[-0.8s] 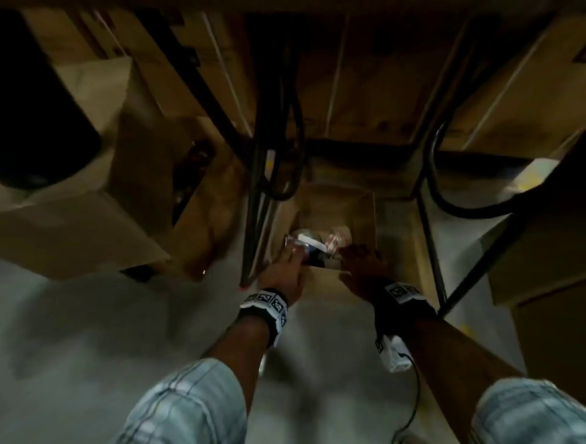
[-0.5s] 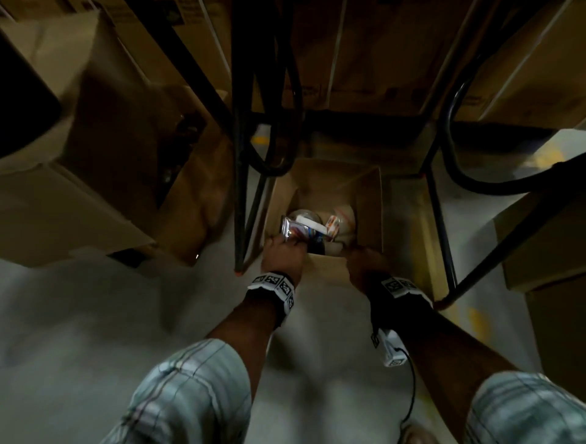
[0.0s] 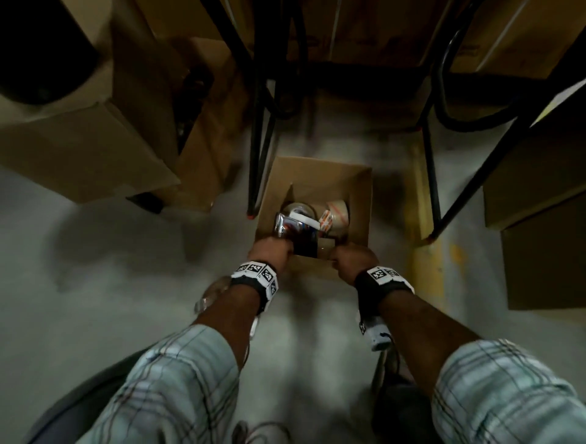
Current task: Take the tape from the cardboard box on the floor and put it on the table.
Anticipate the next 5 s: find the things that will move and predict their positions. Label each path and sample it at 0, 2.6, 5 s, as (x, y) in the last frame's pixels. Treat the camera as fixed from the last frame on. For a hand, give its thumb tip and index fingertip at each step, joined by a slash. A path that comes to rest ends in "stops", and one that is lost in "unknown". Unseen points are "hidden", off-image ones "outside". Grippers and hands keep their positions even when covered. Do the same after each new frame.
small open cardboard box: (316, 212) (319, 276) (319, 276)
left hand: (293, 252)/(293, 251) (298, 287)/(297, 281) (309, 205)/(313, 211)
right hand: (338, 264)/(329, 260) (328, 284)/(328, 270) (306, 247)/(326, 239)

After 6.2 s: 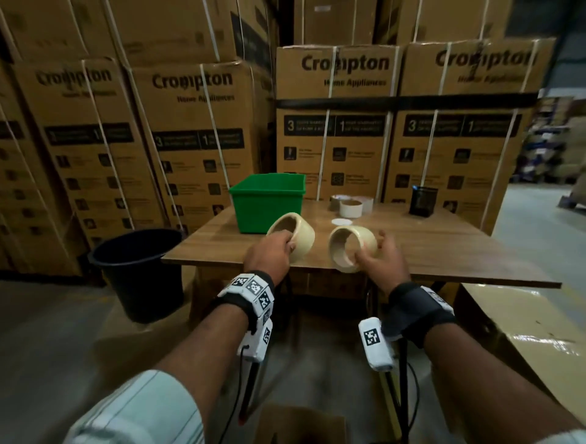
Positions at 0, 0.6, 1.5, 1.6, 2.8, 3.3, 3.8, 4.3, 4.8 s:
clear tape roll: (292, 237) (319, 245) (349, 238) (351, 238) hidden hidden hidden hidden (344, 236)
clear tape roll: (352, 248) (357, 246) (381, 241) (384, 241) hidden hidden hidden hidden (386, 234)
thick clear tape roll with printed core: hidden hidden hidden hidden hidden hidden hidden (297, 441) (323, 392)
left hand: (293, 240)/(292, 240) (323, 245)/(328, 238) (353, 254)/(356, 228) (358, 248)/(360, 221) outside outside outside outside (284, 414)/(282, 408)
right hand: (351, 248)/(373, 234) (365, 261)/(356, 231) (390, 258)/(388, 232) (385, 261)/(382, 230) outside outside outside/(283, 437) (300, 435)/(313, 408) (332, 394)/(338, 387)

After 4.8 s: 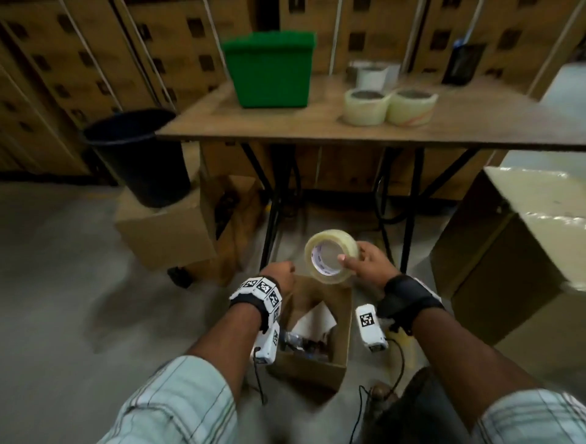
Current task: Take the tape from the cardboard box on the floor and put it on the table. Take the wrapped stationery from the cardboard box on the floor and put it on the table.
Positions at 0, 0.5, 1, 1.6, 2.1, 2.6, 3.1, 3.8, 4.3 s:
thick clear tape roll with printed core: (331, 256) (387, 138) (393, 122) (393, 121) (394, 116) stops
left hand: (294, 274)/(293, 271) (330, 181)/(332, 175) (364, 129)/(361, 129) (354, 142)/(365, 132) (353, 146)/(365, 129) (325, 169)/(333, 151) (294, 291)/(295, 297) (292, 329)/(293, 334) (307, 312)/(305, 299)
right hand: (339, 258)/(345, 253) (402, 145)/(417, 135) (418, 138)/(410, 105) (395, 127)/(405, 105) (395, 136)/(396, 99) (363, 183)/(360, 151) (321, 321)/(320, 316) (305, 353)/(314, 353) (326, 299)/(326, 302)

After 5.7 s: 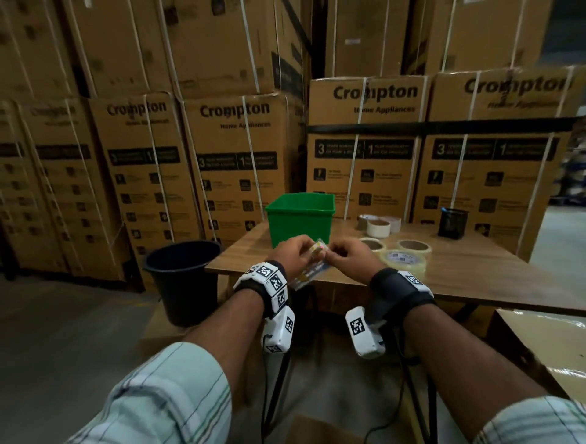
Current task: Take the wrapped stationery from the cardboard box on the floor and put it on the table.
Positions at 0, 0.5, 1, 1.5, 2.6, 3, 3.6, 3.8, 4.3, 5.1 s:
small open cardboard box: (320, 432) (320, 432) (320, 432) (320, 432) outside outside (305, 434) (305, 432) (314, 425) (314, 425)
narrow yellow stationery packet: (312, 264) (329, 252) (329, 260) (337, 263) hidden hidden hidden hidden hidden (340, 262)
wide clear stationery packet: outside outside outside outside outside outside outside outside outside (310, 407)
left hand: (317, 254)/(316, 251) (313, 251)/(317, 239) (328, 272)/(327, 263) (329, 276)/(333, 268) outside outside outside outside outside (309, 410)/(312, 407)
right hand: (323, 254)/(325, 256) (335, 254)/(335, 256) (339, 263)/(332, 269) (347, 271)/(348, 264) outside unknown

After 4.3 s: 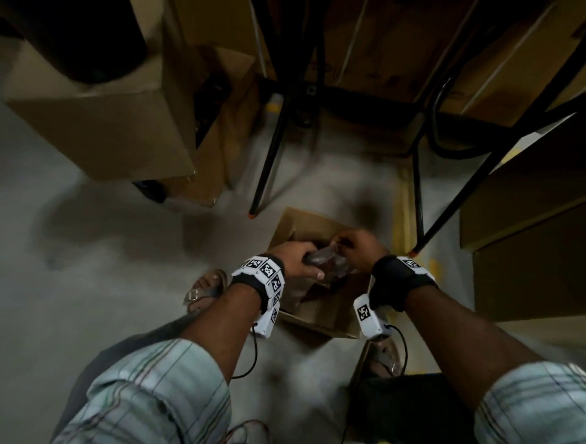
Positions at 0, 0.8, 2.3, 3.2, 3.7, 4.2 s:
wide clear stationery packet: (328, 262) (313, 207) outside outside outside outside
left hand: (322, 276)/(316, 259) (312, 214)/(316, 211) outside outside outside (306, 205)/(306, 222)
right hand: (338, 250)/(330, 250) (327, 252)/(338, 222) outside outside outside (344, 227)/(338, 228)

